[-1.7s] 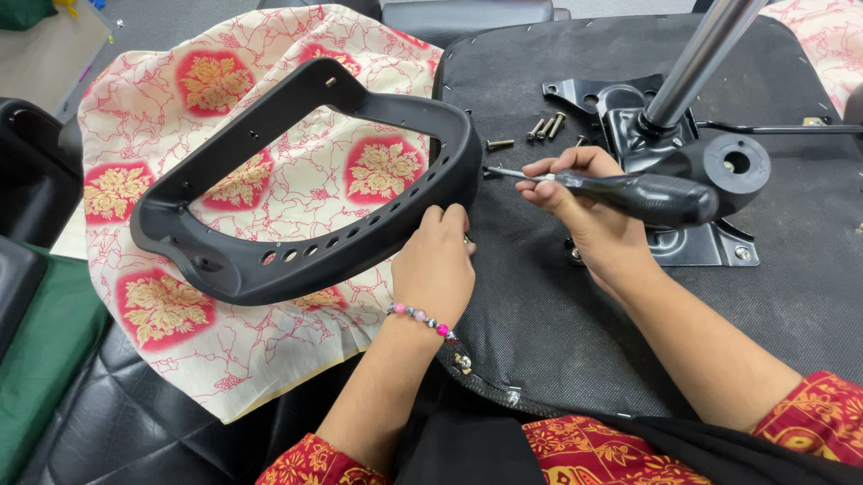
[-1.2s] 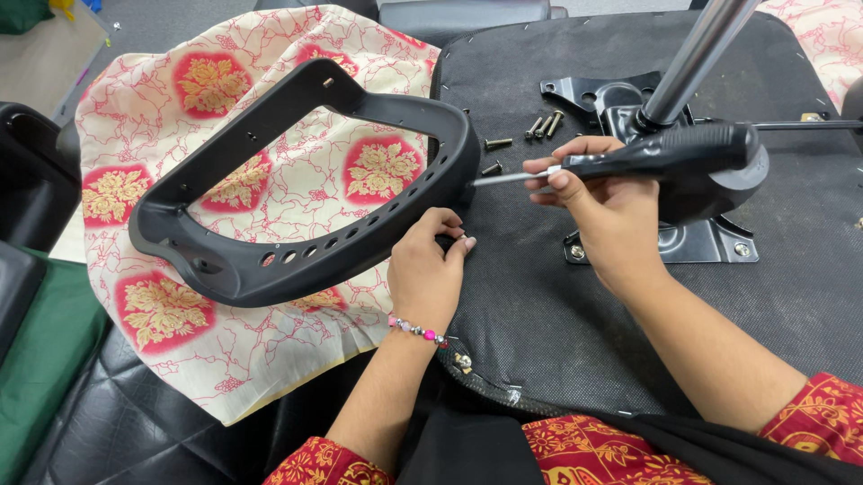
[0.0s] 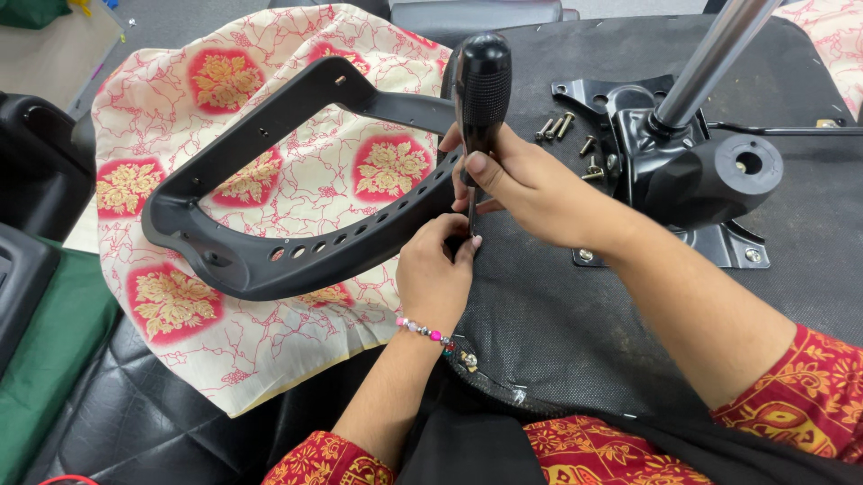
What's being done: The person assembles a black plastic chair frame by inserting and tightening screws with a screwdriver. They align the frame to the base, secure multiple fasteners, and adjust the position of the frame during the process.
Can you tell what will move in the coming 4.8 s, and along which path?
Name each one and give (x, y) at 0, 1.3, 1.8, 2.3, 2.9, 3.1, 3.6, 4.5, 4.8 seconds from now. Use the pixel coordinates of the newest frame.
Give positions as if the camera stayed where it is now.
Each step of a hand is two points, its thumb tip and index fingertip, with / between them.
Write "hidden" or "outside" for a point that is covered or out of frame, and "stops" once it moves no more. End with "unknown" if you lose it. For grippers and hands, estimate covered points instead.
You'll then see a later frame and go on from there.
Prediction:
black-handled screwdriver: (480, 121) (472, 133) (470, 135) (463, 132) (457, 134) (461, 144) (430, 148) (450, 141) (452, 135)
right hand: (467, 159)/(448, 144) (448, 181)/(448, 160) (448, 189)/(470, 162) (464, 170)/(450, 164) (454, 176)/(442, 168) (441, 193)/(462, 169) (437, 188)/(443, 172) (439, 189)/(445, 161) (458, 182)/(454, 174)

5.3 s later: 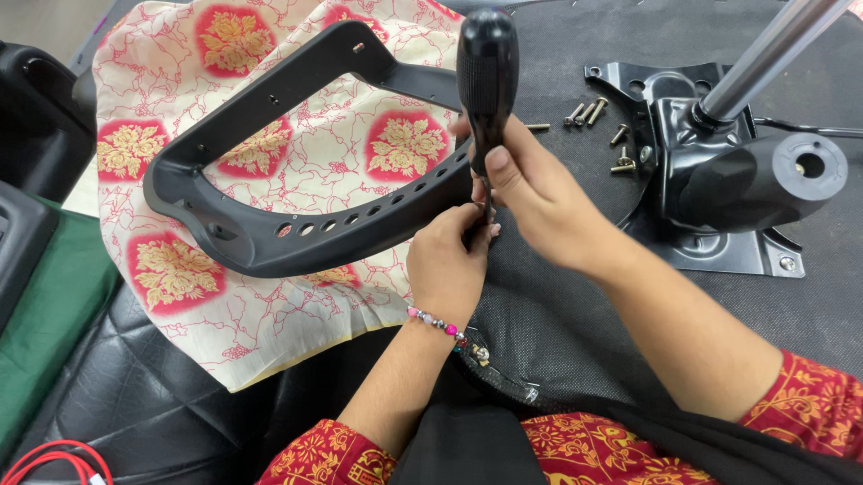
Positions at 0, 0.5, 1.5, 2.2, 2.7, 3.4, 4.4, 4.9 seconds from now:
black-handled screwdriver: (488, 108) (511, 121) (477, 116) (481, 115) (493, 108) (485, 108) (496, 123) (517, 118)
right hand: (490, 161)/(461, 136) (470, 171)/(496, 121) (482, 161)/(453, 147) (481, 166)/(456, 159) (466, 173)/(467, 118) (469, 166)/(463, 122) (490, 188)/(474, 174) (468, 164)/(492, 128)

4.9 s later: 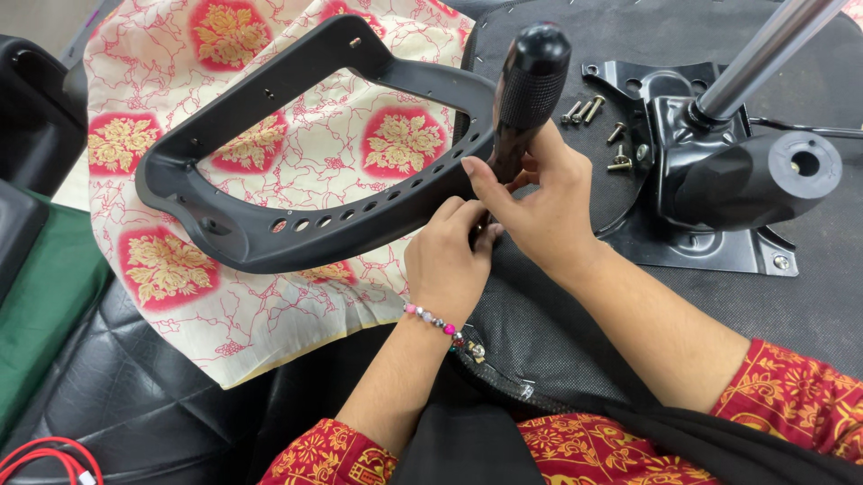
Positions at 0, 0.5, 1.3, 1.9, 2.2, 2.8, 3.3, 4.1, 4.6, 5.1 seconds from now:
black-handled screwdriver: (520, 115) (480, 113) (481, 122) (488, 112) (518, 134) (498, 111) (476, 112) (491, 122) (474, 107) (490, 113)
left hand: (496, 231)/(487, 216) (491, 223)/(485, 218) (490, 217)/(487, 220) (498, 215)/(486, 219) (492, 223)/(488, 213) (496, 207)/(483, 217) (495, 208)/(486, 207) (486, 218)/(482, 208) (494, 208)/(482, 215) (489, 218)/(485, 205)
right hand: (470, 161)/(494, 125) (483, 170)/(465, 147) (469, 176)/(490, 154) (480, 178)/(471, 159) (484, 181)/(490, 162) (489, 174)/(452, 133) (478, 184)/(458, 165) (477, 180)/(472, 159) (476, 168)/(441, 138) (485, 182)/(469, 157)

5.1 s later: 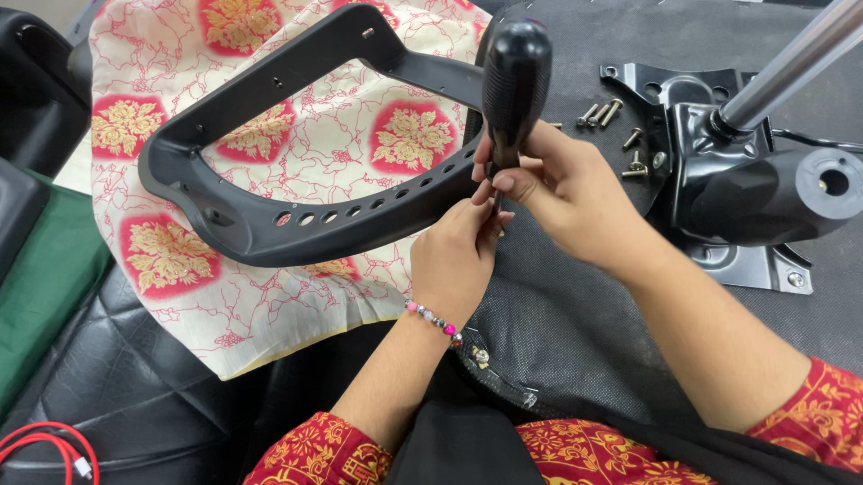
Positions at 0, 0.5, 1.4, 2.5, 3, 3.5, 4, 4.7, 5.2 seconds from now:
black-handled screwdriver: (511, 110) (546, 112) (627, 183) (577, 173) (594, 167) (597, 161) (554, 180) (563, 181) (594, 175)
black plastic armrest frame: (345, 225) (349, 229) (357, 216) (362, 155) stops
left hand: (501, 218)/(496, 205) (509, 218)/(502, 209) (503, 172)/(472, 129) (484, 76)/(452, 37) (515, 96)/(526, 76) (524, 105)/(529, 81) (526, 122)/(528, 114) (553, 103)/(548, 84) (585, 118)/(603, 90)
right hand: (501, 182)/(486, 155) (505, 172)/(512, 149) (555, 160)/(593, 153) (535, 158)/(538, 133) (548, 146)/(551, 124) (570, 136)/(581, 114) (578, 173)/(550, 152) (585, 166)/(569, 150) (580, 139)/(599, 131)

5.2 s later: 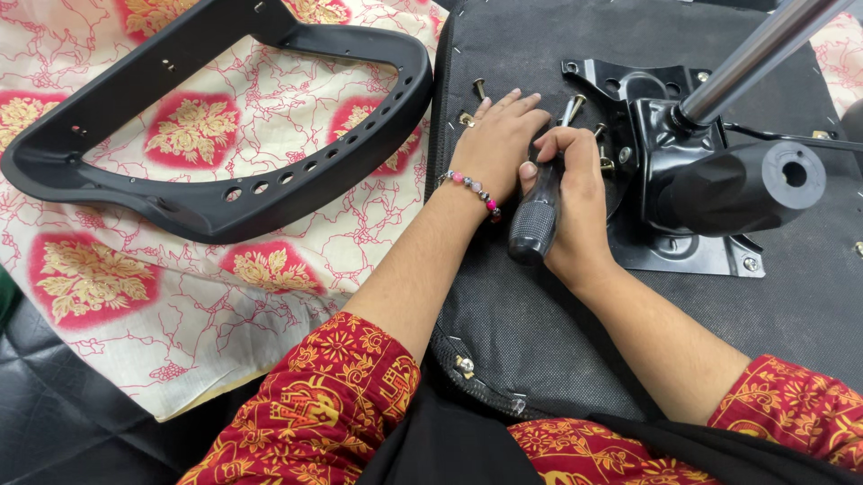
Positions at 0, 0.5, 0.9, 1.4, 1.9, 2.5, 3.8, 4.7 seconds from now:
black-handled screwdriver: (542, 199) (556, 193) (560, 191) (561, 191) (558, 192) (560, 192) (567, 185) (514, 28)
metal screw: (502, 148) (493, 137) (486, 128) (460, 109) (463, 117) (464, 118) (457, 117) (462, 112)
left hand: (529, 144)/(544, 117) (512, 152)/(519, 147) (503, 122)/(500, 119) (466, 109)/(469, 97) (460, 109)/(466, 100) (466, 109)/(465, 105) (466, 113)/(464, 107) (478, 111)/(469, 105)
right hand: (526, 164)/(544, 156) (532, 154)/(546, 142) (533, 154)/(548, 146) (532, 152)/(546, 145) (528, 153)/(541, 149) (528, 153)/(543, 144) (529, 146)/(548, 136) outside/(506, 11)

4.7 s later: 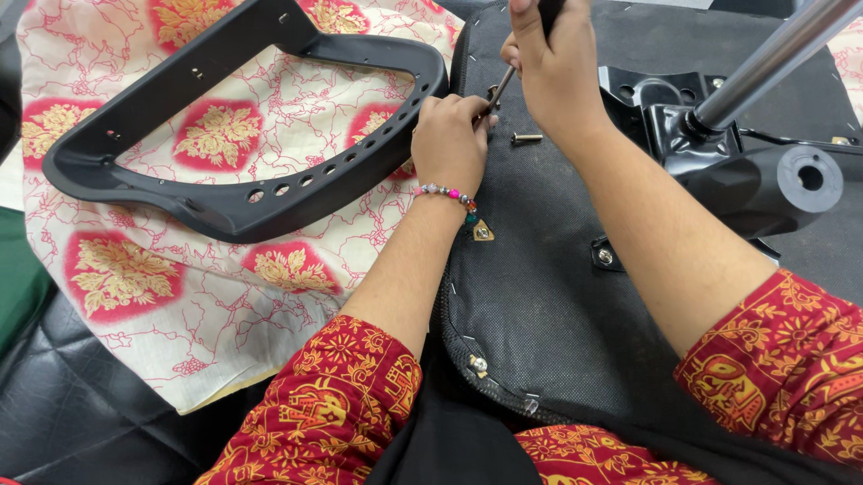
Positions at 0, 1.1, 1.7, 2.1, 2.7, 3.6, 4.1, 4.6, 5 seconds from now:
black-handled screwdriver: (533, 34) outside outside outside outside (520, 190) stops
left hand: (494, 115)/(486, 109) (504, 118)/(488, 111) (496, 109)/(482, 108) (502, 118)/(492, 112) (503, 123)/(486, 120) (484, 111)/(485, 105) (482, 114)/(469, 99) (487, 123)/(478, 119) (476, 121)/(477, 103)
right hand: outside/(524, 18) (493, 6)/outside (525, 2)/outside outside outside (507, 183)/(511, 145) (503, 179)/(508, 149) stops

